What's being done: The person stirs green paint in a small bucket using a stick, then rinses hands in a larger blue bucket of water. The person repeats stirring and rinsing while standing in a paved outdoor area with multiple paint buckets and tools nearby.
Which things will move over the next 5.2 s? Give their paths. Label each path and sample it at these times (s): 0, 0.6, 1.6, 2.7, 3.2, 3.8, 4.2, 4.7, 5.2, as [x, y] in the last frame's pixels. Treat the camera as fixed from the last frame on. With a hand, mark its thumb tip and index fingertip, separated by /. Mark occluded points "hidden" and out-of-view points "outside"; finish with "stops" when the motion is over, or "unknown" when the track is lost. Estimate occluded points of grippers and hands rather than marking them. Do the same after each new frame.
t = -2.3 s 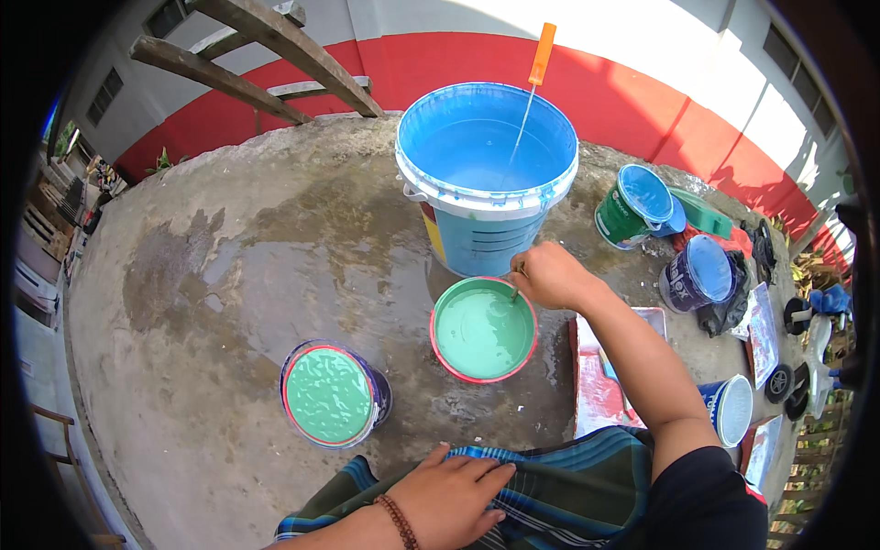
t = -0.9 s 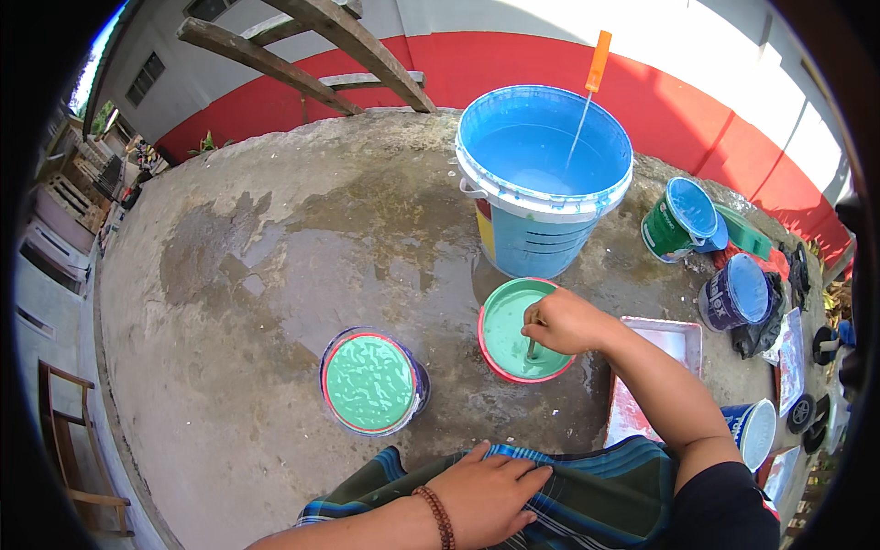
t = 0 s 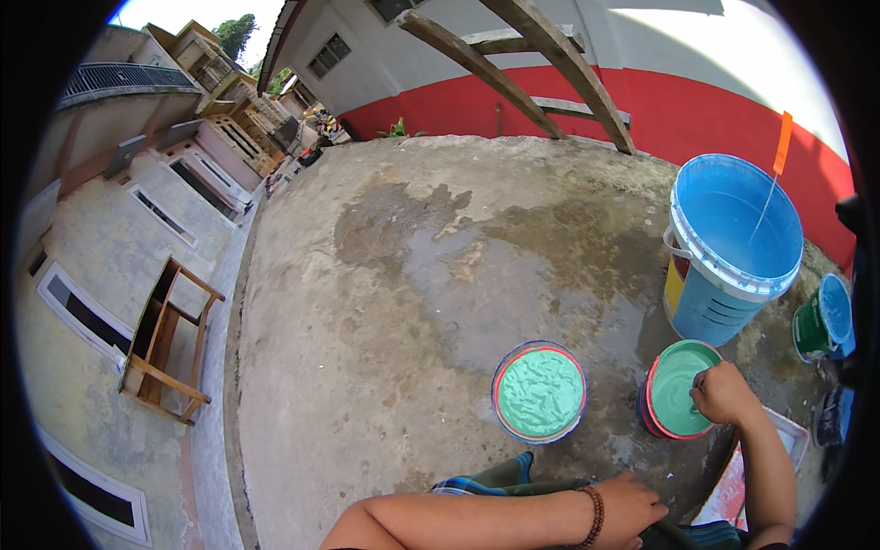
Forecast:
wooden stirring stick: [696, 404] [690, 403] [698, 374] [777, 340] [722, 359] [713, 362] stops
left hand: [631, 544]/[660, 509] [628, 549]/[657, 513] outside/[658, 517] [625, 549]/[657, 515] [625, 549]/[659, 517] [627, 533]/[643, 508] [606, 486]/[618, 466] [694, 244]/[693, 259] [689, 218]/[705, 223]
right hand: [696, 391]/[701, 390] [695, 385]/[696, 387] [695, 376]/[697, 377] [805, 312]/[799, 322] [728, 359]/[730, 363] [730, 366]/[743, 357] [817, 387]/[839, 350] [722, 234]/[713, 241] [732, 221]/[725, 221]

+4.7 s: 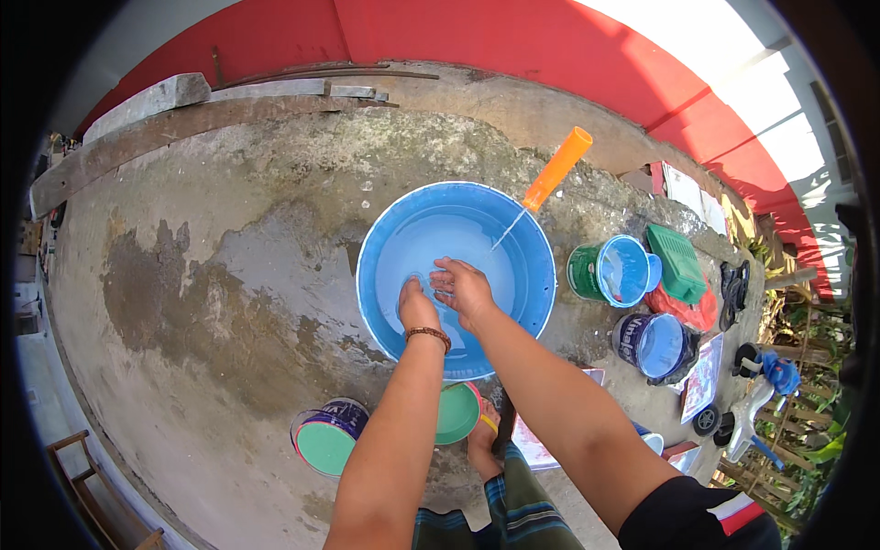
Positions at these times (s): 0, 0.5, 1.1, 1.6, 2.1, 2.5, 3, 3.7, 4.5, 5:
left hand: [410, 278]/[416, 277] [395, 263]/[421, 252] [409, 421]/[426, 412] [421, 426]/[417, 418] [409, 283]/[421, 286] [391, 291]/[421, 280] [409, 428]/[426, 411] [443, 345]/[438, 324] [384, 375]/[412, 360] [429, 424]/[428, 414]
right hand: [445, 261]/[435, 264] [459, 240]/[446, 254] [459, 392]/[449, 412] [443, 415]/[442, 406] [456, 258]/[452, 267] [473, 255]/[459, 272] [464, 395]/[452, 416] [454, 303]/[446, 300] [458, 335]/[444, 366] [448, 416]/[439, 414]

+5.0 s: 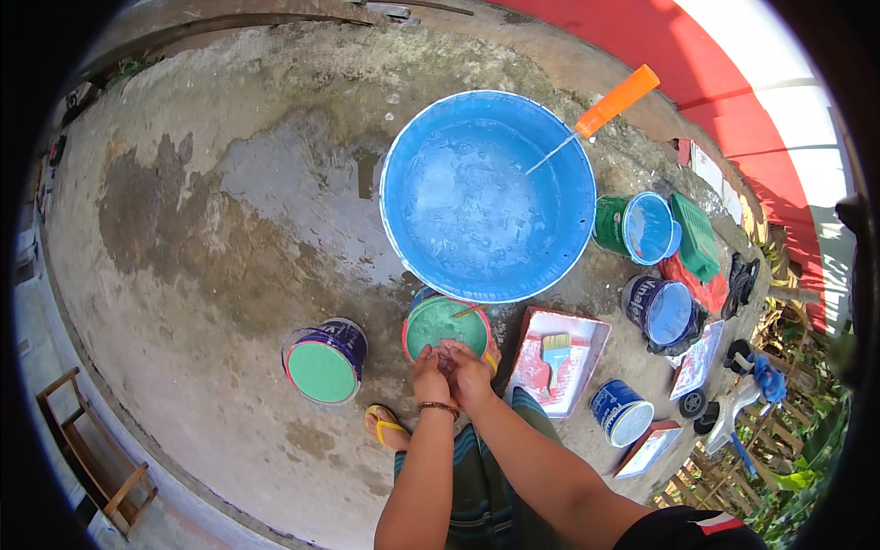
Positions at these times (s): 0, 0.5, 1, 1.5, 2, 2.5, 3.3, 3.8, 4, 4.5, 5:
wooden stirring stick: [467, 311] [467, 311] [446, 347] [461, 374] [437, 362] [444, 336] [448, 361] [464, 330] [441, 329] [441, 347] [462, 338]
left hand: [432, 353]/[431, 342] [399, 408]/[405, 401] [411, 418]/[413, 409] [409, 393]/[412, 382] [421, 382]/[427, 375] [426, 374]/[431, 368] stops
right hand: [454, 346]/[444, 343] [505, 341]/[502, 342] [449, 336]/[451, 330] [470, 351]/[468, 345] [456, 339]/[454, 336] [461, 317]/[461, 313] [457, 335]/[456, 329] [475, 301]/[477, 300] [467, 307]/[465, 305] [458, 323]/[457, 324] [471, 310]/[471, 307]

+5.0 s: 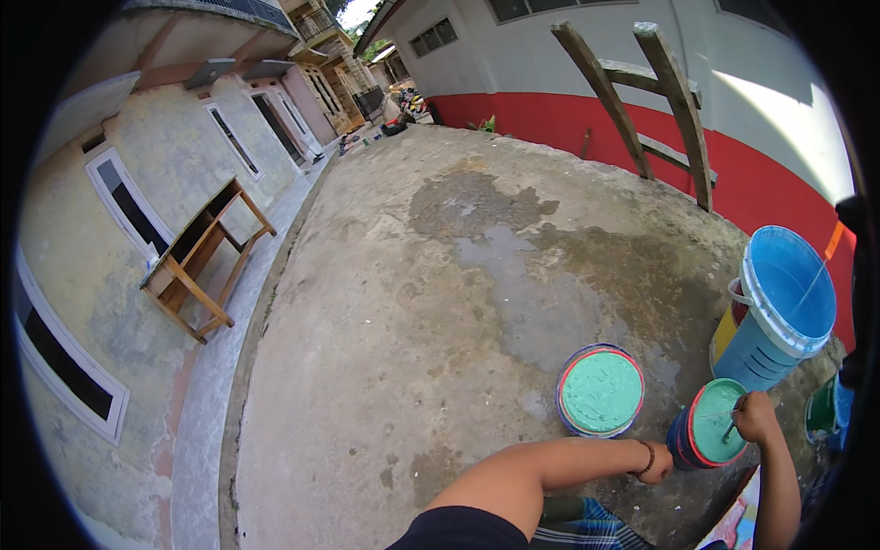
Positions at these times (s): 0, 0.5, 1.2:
wooden stirring stick: [732, 426] [733, 404] [726, 427]

